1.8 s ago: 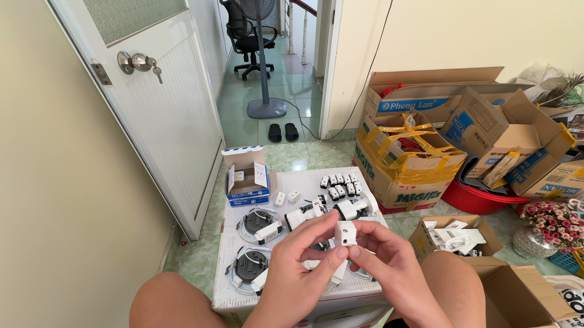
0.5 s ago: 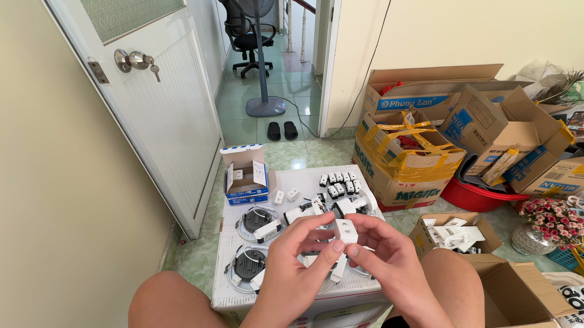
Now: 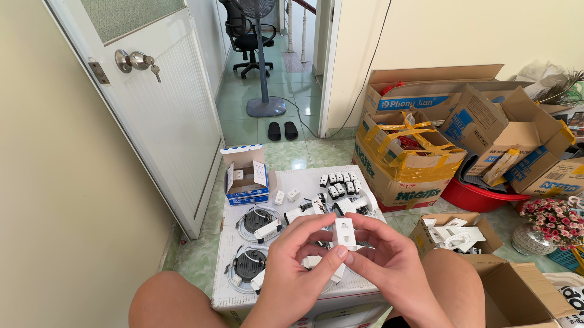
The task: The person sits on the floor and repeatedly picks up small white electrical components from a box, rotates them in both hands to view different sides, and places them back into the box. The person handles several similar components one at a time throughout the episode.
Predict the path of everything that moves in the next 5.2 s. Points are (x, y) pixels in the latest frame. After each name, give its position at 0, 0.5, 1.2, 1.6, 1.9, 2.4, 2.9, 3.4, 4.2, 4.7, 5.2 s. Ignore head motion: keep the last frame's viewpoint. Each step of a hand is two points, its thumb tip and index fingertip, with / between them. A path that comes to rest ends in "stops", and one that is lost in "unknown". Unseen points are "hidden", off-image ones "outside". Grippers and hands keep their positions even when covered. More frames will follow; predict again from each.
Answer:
white socket module: (344, 233) (344, 234) (341, 242) (344, 243) (344, 243) (343, 243) (340, 241) (341, 242) (338, 241) (325, 227) (332, 206)
left hand: (342, 250)/(338, 217) (344, 253)/(335, 218) (335, 252)/(337, 226) (335, 253)/(333, 230) (333, 250)/(334, 239) (341, 251)/(335, 231) (348, 255)/(336, 233) (336, 247)/(332, 233) (324, 243)/(336, 229) (316, 229)/(331, 220) (262, 187)/(256, 182)
right hand: (345, 256)/(348, 219) (344, 257)/(348, 220) (335, 266)/(343, 226) (336, 264)/(343, 228) (338, 264)/(345, 229) (337, 262)/(343, 227) (341, 260)/(343, 228) (339, 262)/(344, 227) (338, 262)/(346, 227) (325, 245)/(330, 215) (332, 217)/(336, 186)

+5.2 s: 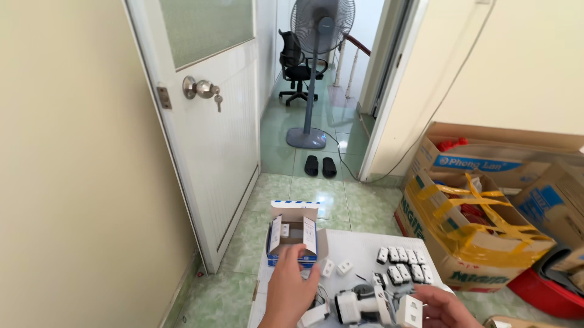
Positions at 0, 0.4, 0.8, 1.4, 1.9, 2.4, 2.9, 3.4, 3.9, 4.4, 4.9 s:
white socket module: (410, 313) (319, 234) (292, 223) stops
white socket module: (344, 268) (344, 268) (344, 268) (344, 268) (344, 268) (344, 268) (344, 268) (344, 268) (344, 268) (342, 263) (341, 302)
left hand: (318, 262)/(310, 251) (315, 269)/(307, 249) (300, 267)/(293, 248) (291, 280)/(278, 257) (289, 281)/(277, 253) (289, 277)/(281, 256) (276, 262)/(274, 244) (275, 254)/(274, 240) (283, 255)/(283, 252) (286, 256)/(284, 262) (318, 297)/(309, 279)
right hand: outside/(414, 281) (323, 249)/(324, 226) (293, 230)/(292, 216) (296, 232)/(293, 223) (310, 238)/(306, 237) (312, 244)/(301, 238) (313, 244)/(305, 239) (309, 218)/(309, 218) (300, 226)/(320, 221) (354, 266)/(337, 258) (352, 295)/(335, 294)

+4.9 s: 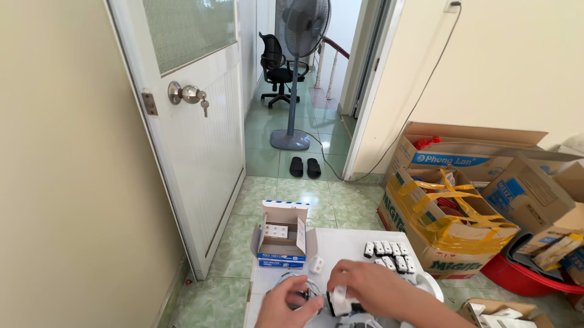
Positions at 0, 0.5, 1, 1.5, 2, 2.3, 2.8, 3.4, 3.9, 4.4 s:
white socket module: (339, 300) outside outside outside outside outside outside outside outside outside
left hand: (318, 297)/(307, 280) outside/(395, 307) outside outside outside outside outside outside outside outside
right hand: (349, 291)/(333, 292) outside/(398, 307) outside outside outside outside outside outside outside outside

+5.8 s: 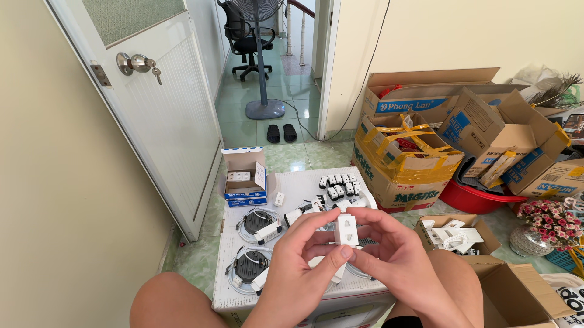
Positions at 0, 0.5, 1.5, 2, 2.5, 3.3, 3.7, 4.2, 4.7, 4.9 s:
white socket module: (346, 230) (340, 229) (346, 235) (343, 234) (341, 231) (323, 223) (285, 205) (234, 184) (230, 191) (230, 190)
left hand: (349, 249)/(342, 212) (349, 246)/(335, 213) (342, 245)/(335, 224) (339, 244)/(335, 221) (343, 243)/(337, 219) (309, 219)/(327, 211) (228, 174)/(232, 173) (222, 193)/(223, 187) (222, 199)/(225, 200) (222, 201)/(224, 203)
right hand: (348, 253)/(347, 213) (345, 248)/(347, 216) (340, 252)/(343, 217) (337, 254)/(344, 219) (340, 251)/(346, 216) (318, 241)/(325, 209) (285, 216)/(284, 193) (235, 193)/(230, 180) (234, 197)/(232, 195) (234, 198)/(231, 199)

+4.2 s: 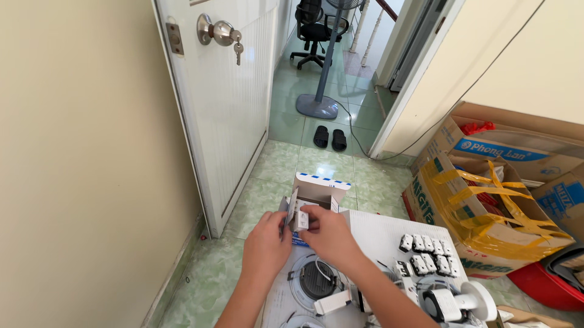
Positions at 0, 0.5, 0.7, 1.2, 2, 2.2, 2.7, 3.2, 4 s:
white socket module: (348, 251) (348, 251) (348, 251) (348, 251) (348, 251) (348, 251) (348, 251) (348, 251) (391, 326)
left hand: (286, 229)/(288, 219) (282, 235)/(284, 236) (281, 236)/(283, 239) (283, 231)/(285, 229) (290, 220)/(283, 227) (289, 220)/(282, 226) (290, 225)/(281, 231) (292, 229)/(283, 245) outside/(385, 311)
right hand: (303, 235)/(299, 213) (298, 235)/(295, 231) (298, 238)/(293, 236) (333, 212)/(329, 216) (347, 231)/(344, 241) (344, 233)/(346, 243) (336, 221)/(338, 226) (343, 258)/(351, 247) outside/(386, 311)

